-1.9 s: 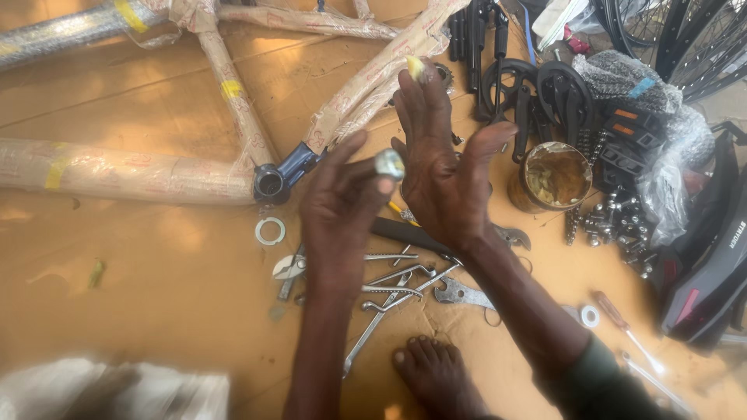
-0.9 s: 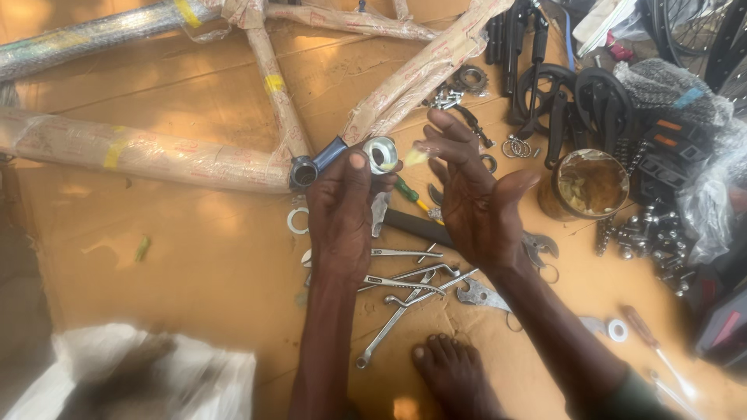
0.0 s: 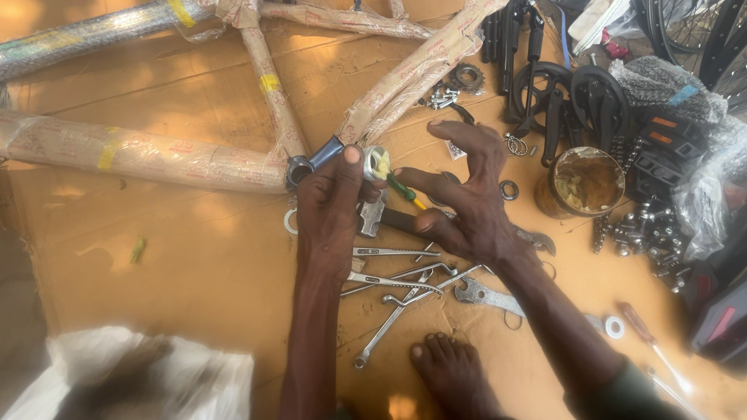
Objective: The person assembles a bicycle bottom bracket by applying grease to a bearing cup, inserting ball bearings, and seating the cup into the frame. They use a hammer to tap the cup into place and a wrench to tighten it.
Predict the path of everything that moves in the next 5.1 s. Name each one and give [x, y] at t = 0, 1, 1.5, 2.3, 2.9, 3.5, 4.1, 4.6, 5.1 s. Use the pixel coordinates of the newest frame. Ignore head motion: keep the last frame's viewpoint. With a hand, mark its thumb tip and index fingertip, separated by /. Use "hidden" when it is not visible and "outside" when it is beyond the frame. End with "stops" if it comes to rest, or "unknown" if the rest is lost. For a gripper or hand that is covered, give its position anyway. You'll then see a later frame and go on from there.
silver bearing cup: [375, 163] [383, 164] [368, 163] [367, 167] [351, 170] [366, 173] [351, 172] [348, 171] [369, 174]
left hand: [351, 152]/[381, 169] [378, 178]/[360, 139] [364, 174]/[361, 147] [370, 188]/[348, 154] [346, 191]/[326, 154] [364, 192]/[342, 157] [347, 187]/[330, 155] [343, 188]/[331, 158] [368, 191]/[358, 159]
right hand: [413, 223]/[402, 171] [398, 193]/[434, 115] [380, 234]/[412, 161] [414, 241]/[423, 153] [412, 214]/[411, 154] [410, 209]/[392, 176] [447, 213]/[443, 184] [566, 217]/[569, 225] [423, 223]/[412, 179]

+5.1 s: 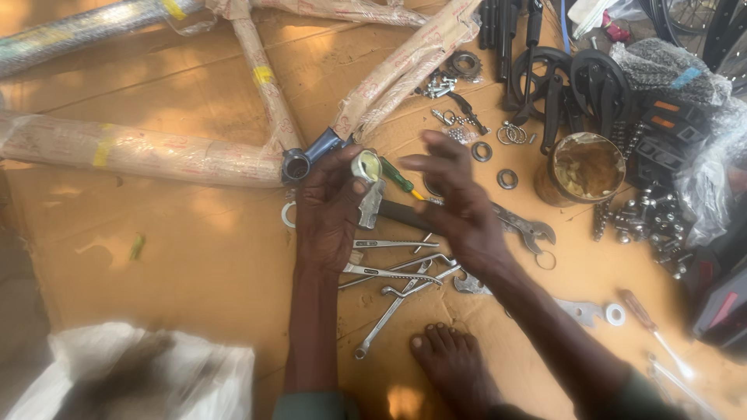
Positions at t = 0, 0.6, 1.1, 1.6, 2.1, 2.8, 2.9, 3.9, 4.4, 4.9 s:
silver bearing cup: [365, 166] [361, 169] [287, 157] [289, 160] [317, 165] [351, 179] [355, 179] [372, 180] [374, 182] [421, 143]
left hand: [365, 183]/[355, 151] [359, 183]/[348, 154] [275, 169]/[274, 148] [275, 169]/[277, 149] [303, 172]/[310, 151] [331, 183]/[347, 178] [336, 182]/[350, 179] [349, 179]/[363, 179] [356, 183]/[368, 183] [405, 144]/[412, 146]
right hand: [421, 215]/[409, 170] [500, 193]/[530, 157] [575, 196]/[572, 200] [571, 205]/[583, 208] [491, 166]/[494, 150] [488, 113]/[477, 110] [486, 116]/[473, 112] [466, 123]/[472, 119] [476, 125]/[473, 123] [474, 120]/[474, 118]

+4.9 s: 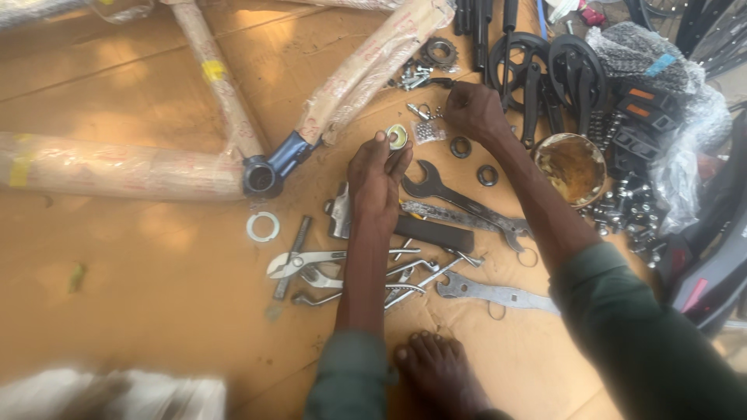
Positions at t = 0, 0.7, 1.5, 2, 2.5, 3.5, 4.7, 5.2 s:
silver bearing cup: [396, 136] [407, 137] [406, 138] [406, 142] [401, 141] [380, 138] stops
left hand: [379, 139]/[387, 140] [395, 132]/[405, 134] [391, 137]/[397, 140] [394, 136]/[401, 139] [385, 130]/[398, 135] [362, 138]/[374, 135] [369, 130]/[380, 132] [366, 128]/[381, 131]
right hand: [449, 108]/[449, 107] [417, 141]/[414, 134] [444, 121]/[435, 122] [445, 114]/[444, 112] [446, 119]/[447, 112] [428, 154]/[425, 148] [410, 150]/[414, 142] [447, 126]/[443, 115]

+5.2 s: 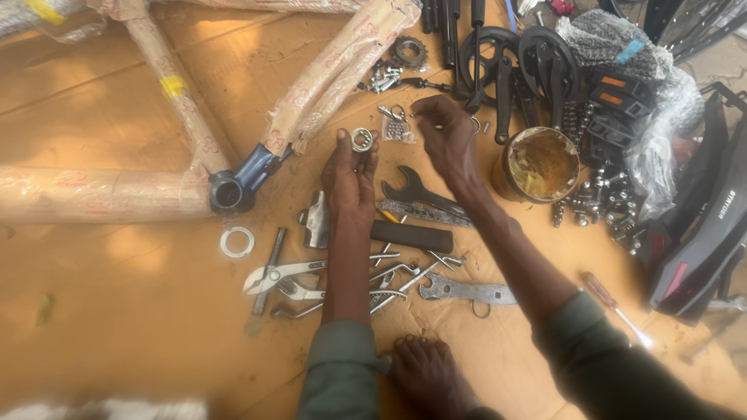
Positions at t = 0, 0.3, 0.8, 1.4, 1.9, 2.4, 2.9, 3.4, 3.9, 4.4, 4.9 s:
right hand: [424, 125]/[419, 114] [416, 120]/[407, 110] [414, 115]/[419, 108] [421, 120]/[422, 113] [380, 144]/[373, 138] [435, 99]/[425, 91] [416, 120]/[419, 114] [410, 126]/[405, 119] [417, 106]/[405, 106] [433, 93]/[440, 72] [404, 118]/[414, 116]

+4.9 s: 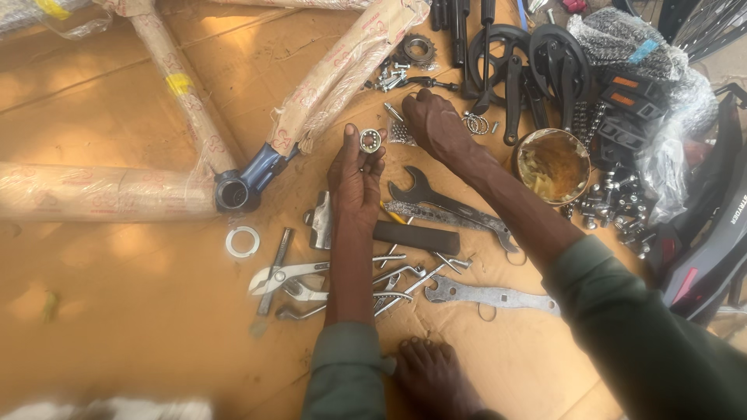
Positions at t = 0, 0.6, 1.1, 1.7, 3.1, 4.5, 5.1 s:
silver bearing cup: [370, 141] [371, 142] [371, 139] [376, 141] [378, 143] [447, 144] [371, 142]
left hand: [350, 130]/[367, 135] [354, 135]/[364, 136] [353, 135]/[365, 136] [360, 134]/[365, 145] [355, 136]/[373, 137] [456, 148]/[448, 128] [353, 149]/[361, 145]
right hand: [410, 116]/[421, 114] [389, 147]/[381, 136] [392, 167]/[369, 144] [409, 158]/[379, 148] [389, 159]/[372, 111] [414, 130]/[380, 138] [401, 149]/[391, 144]

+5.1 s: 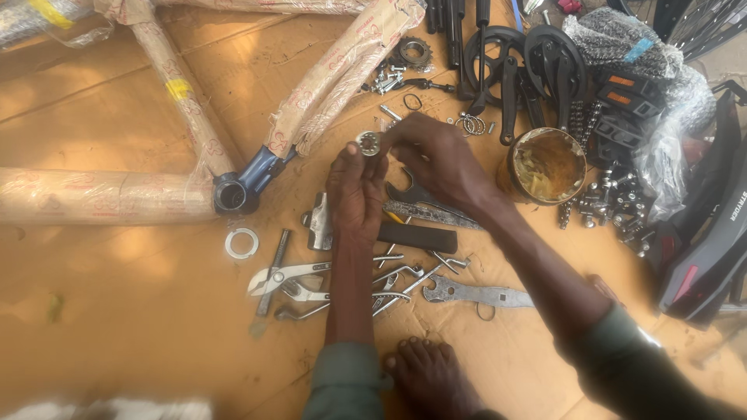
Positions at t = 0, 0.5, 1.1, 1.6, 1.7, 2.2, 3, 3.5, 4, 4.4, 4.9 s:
silver bearing cup: [369, 144] [371, 144] [373, 152] [362, 156] [359, 161] [359, 171] [353, 159] [383, 140] [393, 164] stops
wrapped bicycle frame: [179, 90] [179, 90] [179, 90] [179, 90] [179, 90] [179, 90] [179, 90] [179, 90] [185, 100] [185, 108] [184, 101]
left hand: [351, 151]/[359, 147] [356, 149]/[361, 151] [360, 153]/[368, 138] [339, 149]/[355, 152] [336, 152]/[359, 158] [343, 146]/[362, 166] [329, 145]/[353, 162] [290, 170]/[295, 171] [164, 225]/[194, 217] [163, 240]/[190, 228] [157, 229]/[183, 214]
right hand: [398, 150]/[388, 145] [404, 160]/[371, 144] [392, 185]/[370, 158] [392, 196]/[360, 166] [408, 178]/[368, 168] [403, 180]/[366, 163] [367, 211]/[354, 159] [378, 158]/[384, 129] [436, 33]/[432, 31] [435, 26]/[443, 18] [477, 46]/[462, 42]

